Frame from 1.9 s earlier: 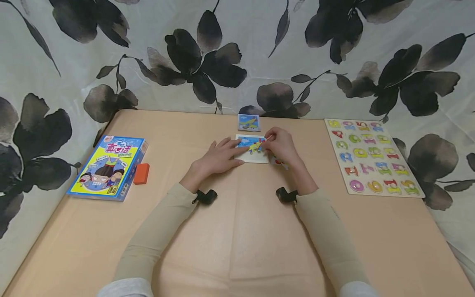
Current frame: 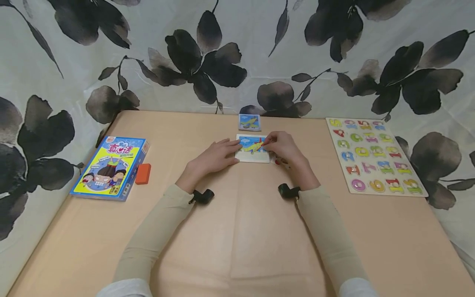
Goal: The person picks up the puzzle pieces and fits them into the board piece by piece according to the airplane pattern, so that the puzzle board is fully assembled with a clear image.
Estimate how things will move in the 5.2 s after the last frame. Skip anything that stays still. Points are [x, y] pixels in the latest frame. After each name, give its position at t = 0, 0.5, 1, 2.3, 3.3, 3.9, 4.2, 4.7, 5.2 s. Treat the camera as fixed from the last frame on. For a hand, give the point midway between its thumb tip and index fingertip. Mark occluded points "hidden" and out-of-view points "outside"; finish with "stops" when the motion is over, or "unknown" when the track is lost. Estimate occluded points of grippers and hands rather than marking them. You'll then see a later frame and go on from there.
white, red and blue puzzle piece: [276, 160] [276, 160] [276, 157] [248, 152] [244, 149] [243, 151] [243, 153] stops
right hand: [263, 146] [276, 152] [274, 158] [247, 152] [244, 148] [244, 151] [244, 153] [248, 156] [269, 152]

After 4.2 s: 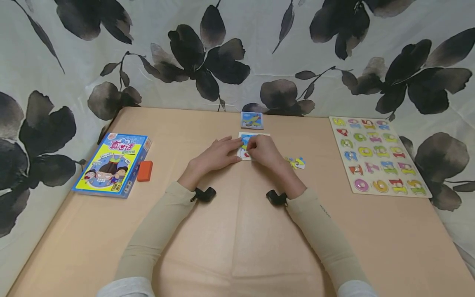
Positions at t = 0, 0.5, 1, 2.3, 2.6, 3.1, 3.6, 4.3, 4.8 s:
yellow, red and blue puzzle piece: [290, 162] [290, 162] hidden [284, 158] [273, 154] [261, 150] [256, 150] stops
right hand: [247, 151] [251, 154] [272, 150] [283, 162] [272, 155] [259, 148] [255, 149] stops

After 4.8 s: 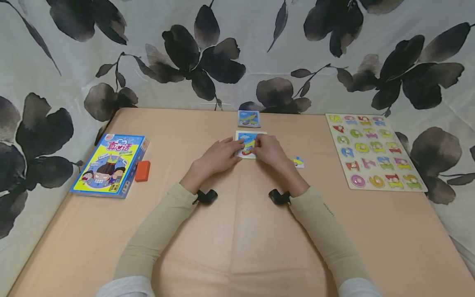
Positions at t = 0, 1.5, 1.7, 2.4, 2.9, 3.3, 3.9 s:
blue, yellow and white puzzle piece: [298, 163] [297, 160] [298, 159] [275, 141] [264, 143] [262, 147] [260, 150]
right hand: [252, 149] [293, 161] [295, 161] [273, 141] [263, 144] [262, 148] [262, 150]

